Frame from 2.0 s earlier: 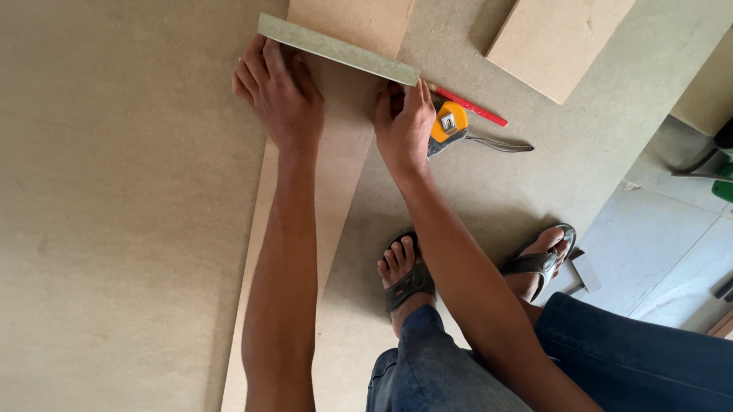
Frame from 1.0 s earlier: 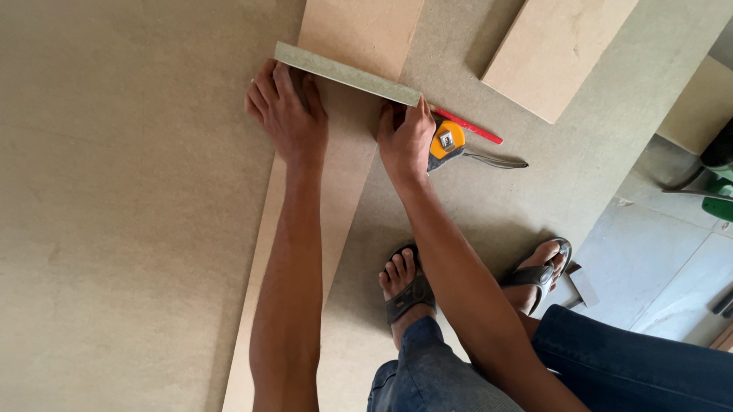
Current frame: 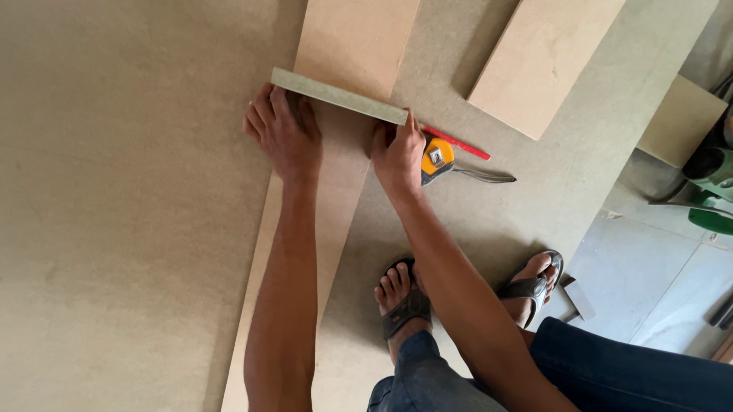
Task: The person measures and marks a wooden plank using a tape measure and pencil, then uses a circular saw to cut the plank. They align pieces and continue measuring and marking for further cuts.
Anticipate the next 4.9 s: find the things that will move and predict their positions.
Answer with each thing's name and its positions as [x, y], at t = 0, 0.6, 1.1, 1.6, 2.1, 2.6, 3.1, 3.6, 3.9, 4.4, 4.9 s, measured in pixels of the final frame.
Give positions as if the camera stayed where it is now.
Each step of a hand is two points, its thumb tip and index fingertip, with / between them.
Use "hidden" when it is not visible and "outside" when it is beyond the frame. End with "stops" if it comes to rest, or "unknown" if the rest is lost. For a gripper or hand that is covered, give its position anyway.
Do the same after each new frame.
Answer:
small MDF board with greenish edge: [339, 96] [336, 100] [342, 111] [344, 115] [346, 115] [351, 81] stops
left hand: [303, 98]/[282, 83] [313, 101]/[292, 84] [331, 101]/[300, 82] [329, 101]/[297, 84] [315, 100]/[295, 83] [312, 84]/[293, 68] stops
right hand: [385, 127]/[394, 110] [378, 127]/[396, 102] [381, 121]/[395, 104] [381, 121]/[394, 111] [386, 131]/[391, 116] [392, 111]/[397, 107] stops

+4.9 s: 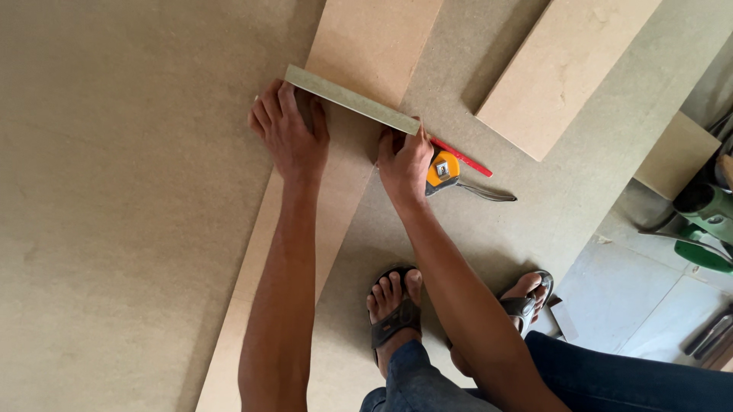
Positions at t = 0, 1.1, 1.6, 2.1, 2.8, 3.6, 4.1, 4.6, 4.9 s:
left hand: [315, 99]/[293, 82] [314, 99]/[292, 80] [311, 100]/[291, 79] [307, 99]/[290, 78] [301, 104]/[294, 84] [288, 118]/[277, 83] [315, 201]/[315, 184] [321, 196]/[320, 176] [323, 195]/[322, 174]
right hand: [391, 132]/[397, 128] [390, 134]/[397, 124] [389, 140]/[398, 132] [390, 141]/[397, 140] [390, 140]/[394, 134] [384, 146]/[401, 126] [345, 201]/[347, 181] [347, 203]/[345, 194] [356, 208]/[362, 205]

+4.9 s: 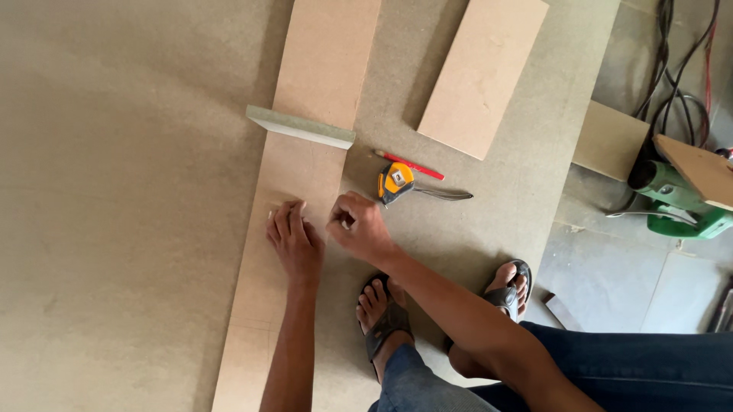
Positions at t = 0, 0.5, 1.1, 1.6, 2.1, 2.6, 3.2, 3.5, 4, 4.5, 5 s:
left hand: [304, 220]/[300, 201] [303, 216]/[299, 200] [282, 201]/[298, 199] [287, 200]/[305, 210] unknown
right hand: [331, 223]/[336, 220] [329, 221]/[326, 215] [319, 220]/[303, 222] [306, 217]/[297, 212] [311, 207]/[304, 203] [313, 215]/[306, 205] [320, 212]/[326, 216] [309, 207]/[311, 206] [305, 213]/[301, 204] [311, 211]/[303, 203] [312, 215]/[305, 207]

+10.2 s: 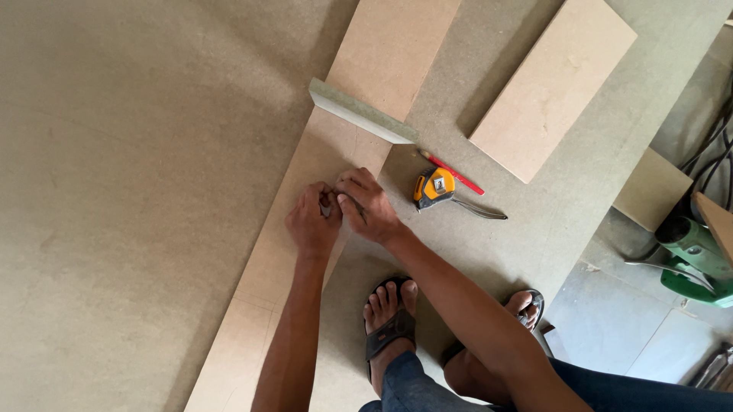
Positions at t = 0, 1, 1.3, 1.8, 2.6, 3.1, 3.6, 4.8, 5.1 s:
left hand: [331, 192]/[325, 189] [332, 194]/[325, 191] [333, 194]/[326, 191] [331, 191]/[325, 186] [332, 196]/[326, 192] [327, 192]/[322, 186] [314, 195]/[311, 178] [324, 190]/[319, 179] [330, 195]/[322, 183]

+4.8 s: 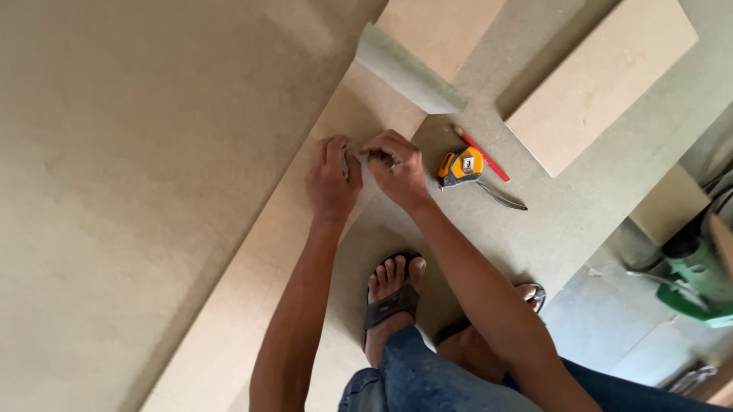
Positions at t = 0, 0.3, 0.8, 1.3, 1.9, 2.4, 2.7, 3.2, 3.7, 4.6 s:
red pencil: [483, 154] [483, 154] [483, 154] [483, 154] [483, 154] [483, 154] [483, 154] [483, 154] [472, 151] outside
left hand: [349, 153]/[346, 141] [352, 160]/[347, 146] [351, 159]/[348, 145] [350, 148]/[350, 135] [349, 151]/[350, 138] [351, 150]/[349, 138] [351, 149]/[348, 137] [345, 150]/[344, 137] [428, 177]/[431, 153] [484, 204]/[514, 180]
right hand: [376, 155]/[367, 151] [374, 162]/[367, 159] [376, 159]/[370, 148] [371, 164]/[372, 142] [373, 168]/[372, 147] [372, 168]/[372, 148] [371, 167]/[370, 148] [379, 175]/[380, 159] [476, 157]/[480, 140] outside

